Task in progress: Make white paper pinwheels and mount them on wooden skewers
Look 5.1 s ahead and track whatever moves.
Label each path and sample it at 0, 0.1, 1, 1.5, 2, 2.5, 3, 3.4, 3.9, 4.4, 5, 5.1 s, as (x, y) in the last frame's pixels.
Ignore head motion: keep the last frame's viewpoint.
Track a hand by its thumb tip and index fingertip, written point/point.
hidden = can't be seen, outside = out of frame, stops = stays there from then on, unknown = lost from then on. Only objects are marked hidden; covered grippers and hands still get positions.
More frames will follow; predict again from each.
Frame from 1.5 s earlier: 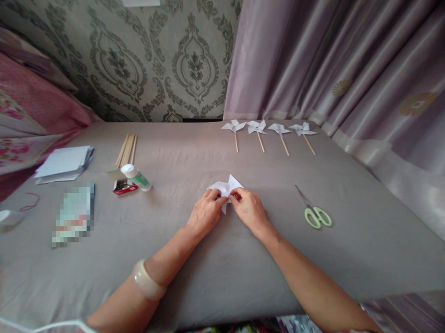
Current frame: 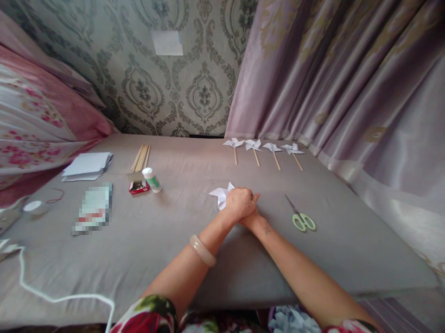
left hand: (257, 194)/(252, 199) (252, 192)/(250, 193) (221, 204)/(224, 208) (218, 202)/(222, 204) (219, 202)/(222, 203) (219, 203)/(222, 204) (219, 203)/(224, 202) (228, 208)/(228, 208) (226, 208)/(229, 208) (230, 206)/(229, 209) stops

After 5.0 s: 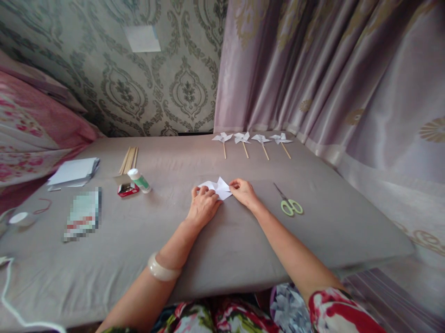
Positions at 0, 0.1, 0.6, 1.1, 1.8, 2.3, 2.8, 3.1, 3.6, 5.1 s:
right hand: (232, 189)/(228, 187) (232, 190)/(228, 187) (230, 205)/(226, 205) (230, 204)/(226, 205) (228, 195)/(225, 195) (227, 196)/(225, 196) (227, 196)/(225, 196) (227, 196)/(225, 196) (228, 196)/(224, 197) (231, 197)/(224, 196)

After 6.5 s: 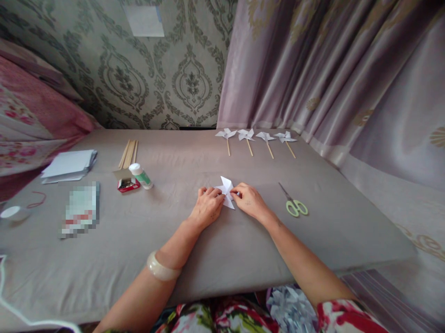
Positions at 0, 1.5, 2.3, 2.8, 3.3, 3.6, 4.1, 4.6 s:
left hand: (223, 200)/(225, 200) (223, 201)/(228, 198) (222, 203)/(225, 202) (220, 206)/(221, 208) (121, 193)/(127, 191) (117, 189)/(121, 186) (122, 186)/(124, 185) (124, 185)/(125, 186)

